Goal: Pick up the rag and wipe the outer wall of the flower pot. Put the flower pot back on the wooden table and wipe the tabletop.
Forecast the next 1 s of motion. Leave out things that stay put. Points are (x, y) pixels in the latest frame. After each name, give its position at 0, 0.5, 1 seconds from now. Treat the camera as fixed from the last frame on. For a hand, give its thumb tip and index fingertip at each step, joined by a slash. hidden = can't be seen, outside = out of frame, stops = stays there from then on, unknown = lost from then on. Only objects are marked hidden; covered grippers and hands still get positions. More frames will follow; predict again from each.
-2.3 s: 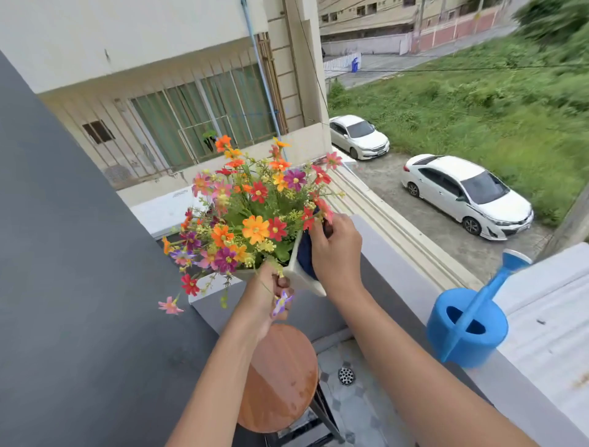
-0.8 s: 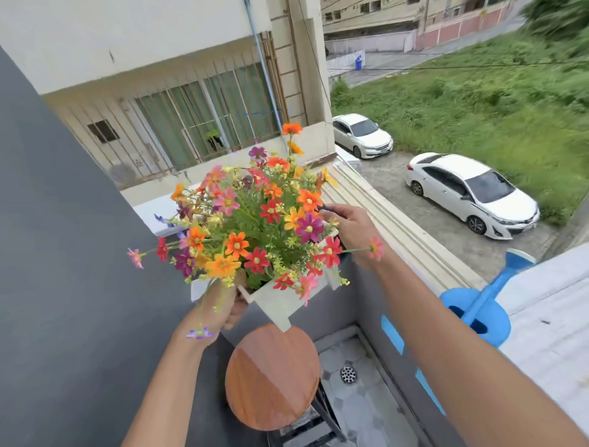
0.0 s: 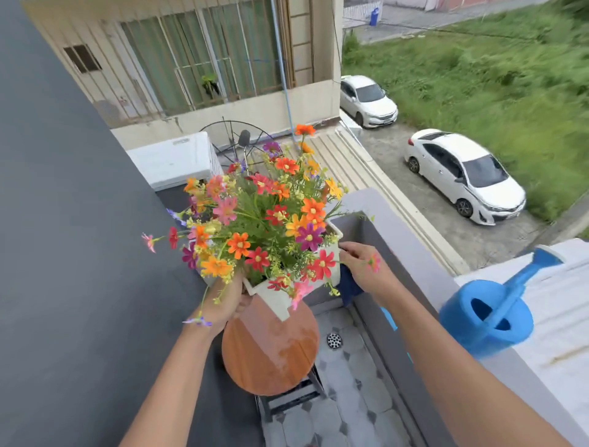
white pot of colorful flowers: (262, 230) (231, 241) (215, 231)
dark blue rag: (348, 284) (310, 311) (278, 278)
left hand: (240, 267)/(239, 291) (227, 283)/(244, 296) (215, 271)/(220, 273)
right hand: (335, 249)/(328, 262) (317, 298)/(317, 310) (283, 279)/(281, 284)

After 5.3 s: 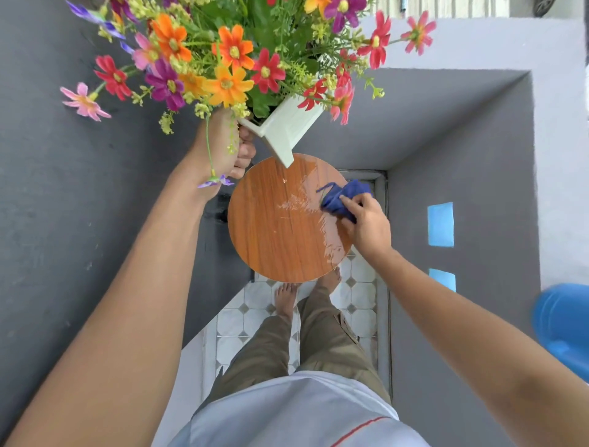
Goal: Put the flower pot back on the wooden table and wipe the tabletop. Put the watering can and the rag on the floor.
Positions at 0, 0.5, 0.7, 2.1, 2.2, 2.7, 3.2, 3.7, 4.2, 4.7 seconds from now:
white pot of colorful flowers: (253, 65) (254, 62) (254, 66) (283, 138) (284, 162) (279, 220) (292, 225) stops
dark blue rag: (343, 199) (301, 255) (342, 176) (357, 229) (361, 242) (373, 282) (454, 318) outside outside outside
blue plastic watering can: (565, 327) (565, 327) (565, 327) (565, 327) (565, 327) (565, 327) (565, 327) (565, 327) outside (495, 288)
left hand: (236, 118)/(241, 135) (234, 119)/(241, 137) (236, 114)/(242, 135) (279, 194)/(283, 207) (287, 220)/(300, 236) (310, 275)/(320, 275) (373, 298)/(376, 305) outside outside outside
right hand: (345, 222)/(344, 200) (309, 275)/(298, 260) (342, 195)/(343, 173) (355, 248)/(357, 229) (361, 259)/(365, 243) (373, 292)/(377, 279) (453, 330)/(453, 320) outside outside outside

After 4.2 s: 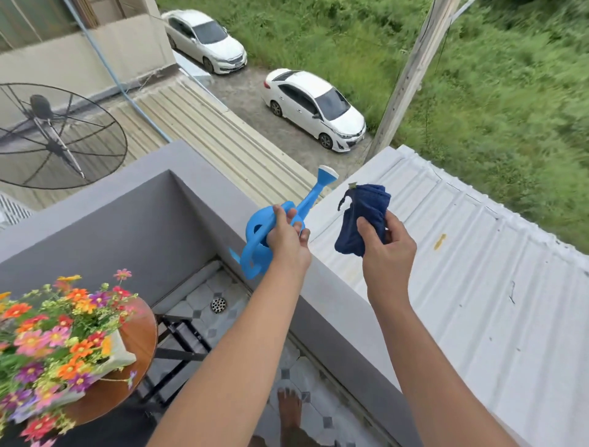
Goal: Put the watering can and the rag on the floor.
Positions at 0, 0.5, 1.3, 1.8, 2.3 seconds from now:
dark blue rag: (362, 218) (264, 236) (250, 327) (244, 317) (223, 309)
blue plastic watering can: (271, 238) (205, 275) (226, 322) (228, 315) (228, 317)
left hand: (278, 203)/(290, 209) (182, 241)/(192, 261) (222, 315)/(227, 325) (227, 310)/(229, 320) (212, 313)/(214, 314)
right hand: (362, 220)/(364, 211) (268, 238)/(264, 233) (254, 314)/(252, 321) (250, 320)/(245, 313) (240, 305)/(231, 299)

